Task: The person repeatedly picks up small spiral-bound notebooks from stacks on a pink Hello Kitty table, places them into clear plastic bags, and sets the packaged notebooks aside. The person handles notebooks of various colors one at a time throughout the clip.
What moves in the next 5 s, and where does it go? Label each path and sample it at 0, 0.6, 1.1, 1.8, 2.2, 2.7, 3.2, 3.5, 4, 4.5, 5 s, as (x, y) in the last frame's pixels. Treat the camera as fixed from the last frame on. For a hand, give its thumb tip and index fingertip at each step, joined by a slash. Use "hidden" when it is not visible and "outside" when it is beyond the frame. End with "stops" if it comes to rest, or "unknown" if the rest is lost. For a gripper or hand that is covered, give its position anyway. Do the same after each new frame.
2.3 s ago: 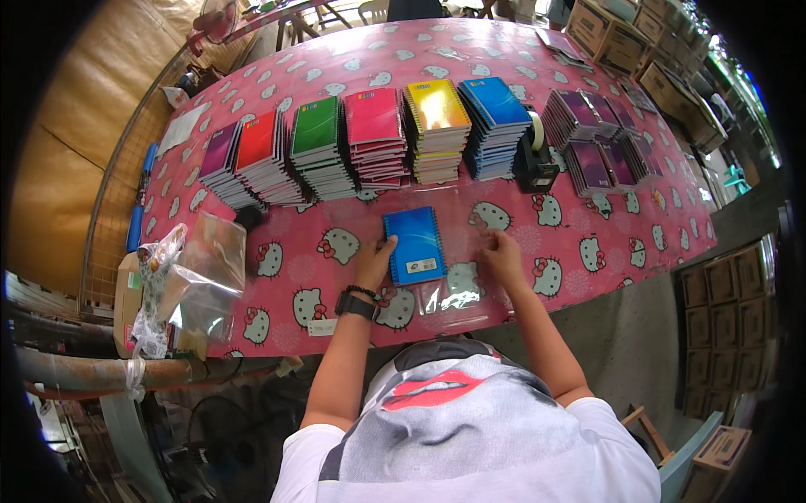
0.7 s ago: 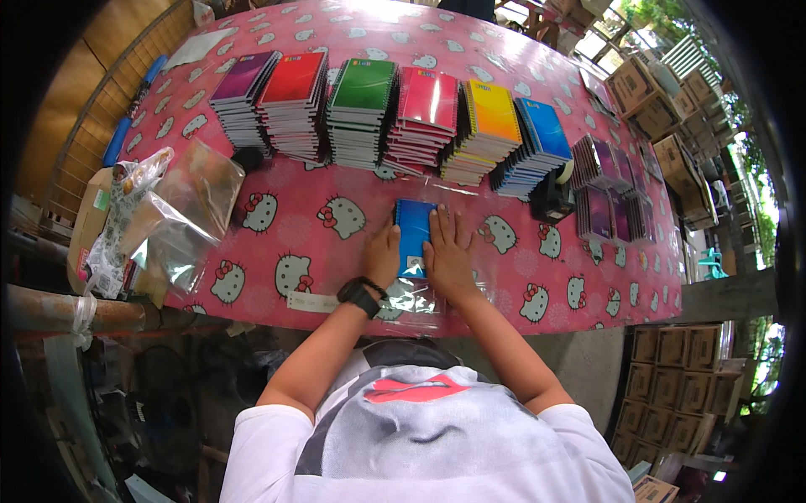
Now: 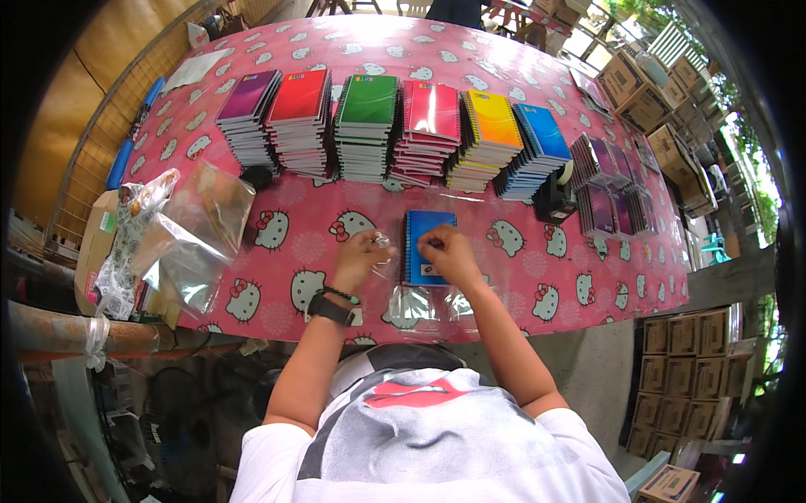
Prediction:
clear plastic wrapping sheet: (417, 257) (424, 260) (431, 258) (424, 259) (424, 259) (425, 258) (426, 260) (427, 259) (437, 240) (431, 253) (437, 254)
left hand: (393, 251)/(382, 233) (378, 250)/(376, 228) (418, 256)/(411, 215) (424, 266)/(431, 226) unknown
right hand: (419, 247)/(423, 245) (426, 240)/(426, 243) (433, 276)/(444, 214) (418, 280)/(416, 253) (578, 205)/(584, 200) (562, 223)/(569, 223) (470, 236)/(478, 229) (447, 261)/(467, 243) (454, 284)/(469, 232) (442, 286)/(466, 232) (466, 288)/(455, 266)

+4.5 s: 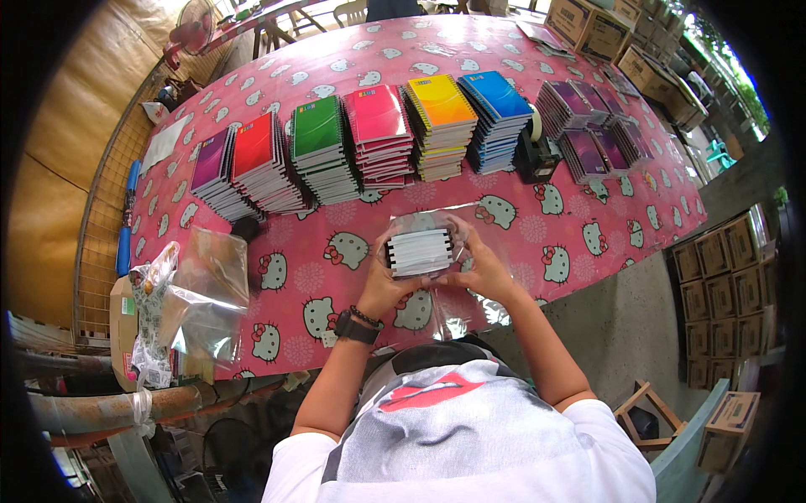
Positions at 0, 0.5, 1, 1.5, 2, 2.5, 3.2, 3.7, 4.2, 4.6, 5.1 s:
left hand: (430, 280)/(404, 226) (412, 274)/(408, 254) (379, 290)/(399, 257) (393, 288)/(425, 258) (391, 284)/(420, 256) (399, 292)/(429, 258) (428, 276)/(420, 233) (426, 269)/(420, 239) (410, 243)/(375, 218) (433, 280)/(415, 242) (436, 278)/(417, 241)
right hand: (440, 278)/(447, 218) (462, 274)/(443, 256) (456, 289)/(424, 267) (452, 211)/(449, 201) (538, 137)/(543, 141) (445, 216)/(460, 225) (440, 233)/(443, 225) (443, 260)/(438, 239) (417, 248)/(423, 228) (445, 194)/(444, 191) (546, 149)/(547, 152)

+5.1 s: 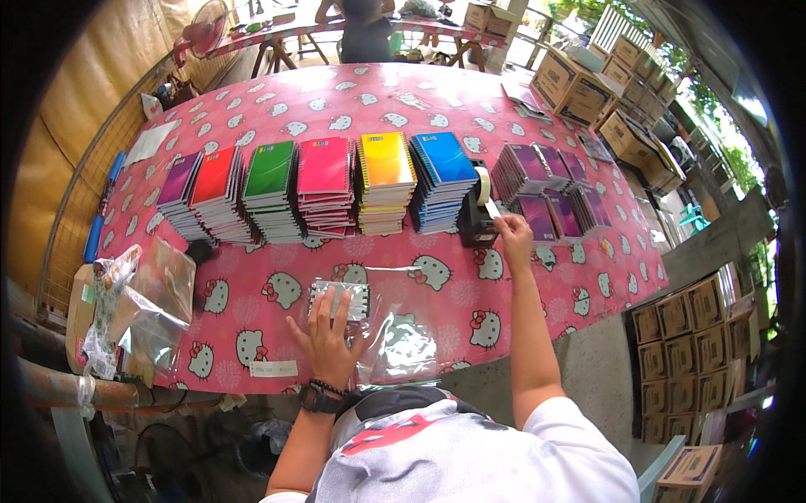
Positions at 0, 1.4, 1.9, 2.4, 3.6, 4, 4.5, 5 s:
bundle of spiral notebooks with blue and purple outer covers: (340, 304) (392, 278) (420, 306) stops
clear plastic wrapping sheet: (340, 304) (392, 278) (421, 302) stops
left hand: (361, 331)/(346, 294) (394, 305)/(356, 246) (420, 331)/(414, 280) (421, 326)/(402, 275) (373, 331)/(391, 301) (376, 337)/(410, 304) (388, 341)/(423, 309) (391, 337)/(424, 303)
right hand: (497, 217)/(498, 219) (421, 335)/(417, 324) (431, 304)/(427, 280) (424, 323)/(432, 269) (448, 337)/(430, 312) (448, 349)/(415, 324) (494, 220)/(495, 218) (478, 250)/(477, 256)

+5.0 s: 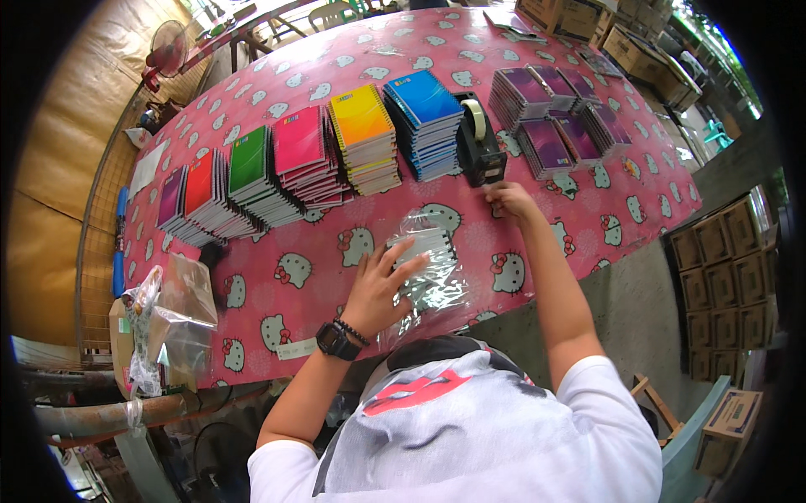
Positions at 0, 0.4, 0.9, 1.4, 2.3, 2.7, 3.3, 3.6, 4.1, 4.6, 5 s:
clear plastic wrapping sheet: (422, 253) (418, 259) (424, 254) (423, 259) (430, 256) (426, 262) (433, 259) stops
left hand: (401, 299)/(425, 258) (403, 312)/(427, 261) (435, 275)/(436, 266) (423, 282)/(419, 259) (418, 241)/(417, 225) (403, 253)/(404, 237) (415, 269)/(411, 260) (408, 251)/(363, 216) (444, 302)/(432, 258) (448, 299)/(437, 255) (448, 302)/(438, 253)
right hand: (482, 188)/(483, 194) (420, 252)/(438, 239) (462, 248)/(466, 237) (433, 269)/(432, 257) (433, 246)/(423, 232) (422, 251)/(415, 234) (428, 272)/(438, 260) (418, 254)/(426, 236) (481, 163)/(480, 158) (489, 179)/(489, 184) (420, 252)/(430, 233)

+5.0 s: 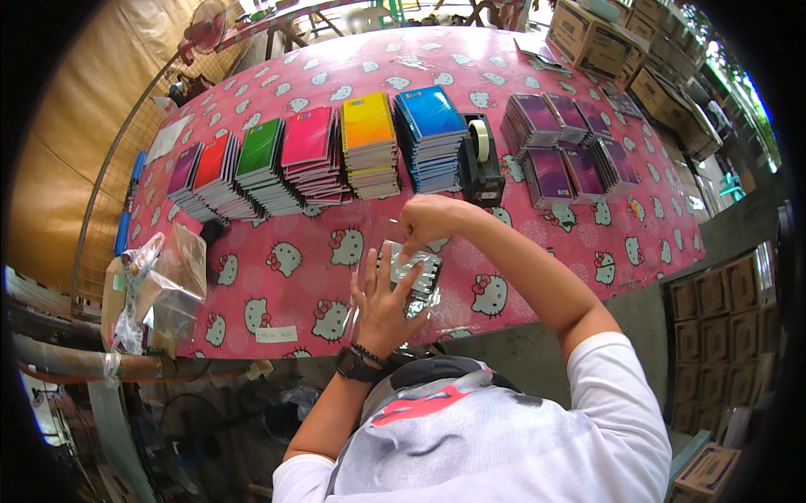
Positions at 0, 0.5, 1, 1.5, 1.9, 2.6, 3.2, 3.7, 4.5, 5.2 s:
bundle of spiral notebooks with blue and purple outer covers: (411, 272) (417, 278) (492, 214) (589, 152) stops
clear plastic wrapping sheet: (411, 272) (417, 278) (492, 214) (589, 152) stops
purple spiral notebook: (184, 169) (184, 169) (184, 169) (184, 169) (184, 169) (184, 169) (184, 169) (195, 164) (184, 167) (332, 294)
left hand: (424, 313)/(419, 263) (401, 309)/(411, 252) (465, 210)/(433, 174) (365, 297)/(363, 275) (373, 297)/(352, 262) (324, 292)/(302, 265) (268, 283)/(268, 278) (241, 301)/(242, 305) (164, 283)/(150, 273) (326, 289)/(326, 277)
right hand: (402, 259)/(417, 242) (391, 257)/(404, 258) (463, 260)/(497, 204) (563, 175)/(576, 152) (439, 268)/(435, 252) (382, 283)/(383, 244) (266, 204)/(277, 204) (187, 204)/(177, 195) (171, 191)/(164, 184) (209, 186)/(206, 185)

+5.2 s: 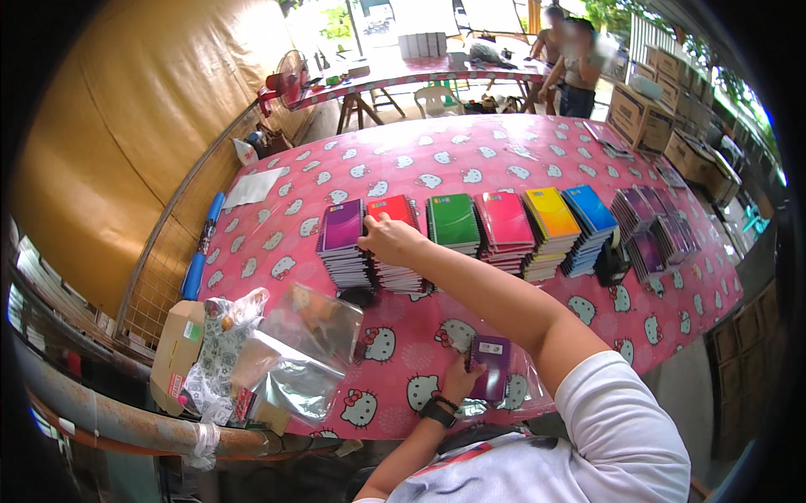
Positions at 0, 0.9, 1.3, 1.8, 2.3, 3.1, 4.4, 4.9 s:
purple spiral notebook: (489, 368) (465, 351) (468, 352) hidden hidden hidden hidden hidden
red spiral notebook: (392, 216) (487, 367) (491, 368) (471, 360) (469, 368) hidden hidden hidden
green spiral notebook: (453, 220) (461, 213) (459, 217) (496, 364) (492, 366) (501, 355) hidden hidden
pink spiral notebook: (505, 219) (505, 219) (505, 219) (505, 219) (519, 217) (481, 366) hidden (477, 352)
yellow spiral notebook: (552, 213) (552, 213) (552, 213) (552, 213) (552, 213) (547, 208) (490, 370) (493, 371)
blue spiral notebook: (589, 210) (589, 210) (589, 210) (589, 210) (589, 210) (589, 210) (555, 306) (509, 373)
left hand: (483, 364)/(475, 353) (477, 358)/(468, 357) (475, 356)/(470, 358) (470, 355)/(468, 355) (469, 352)/(466, 353) (473, 361)/(466, 348) (472, 354)/(466, 353) (495, 372)/(482, 352)
right hand: (375, 246)/(366, 243) (461, 236)/(461, 224) (461, 241)/(457, 233) (501, 334)/(501, 326) (528, 249)/(532, 237) (536, 246)/(534, 232) (579, 274)/(568, 269) (519, 369)/(533, 344)

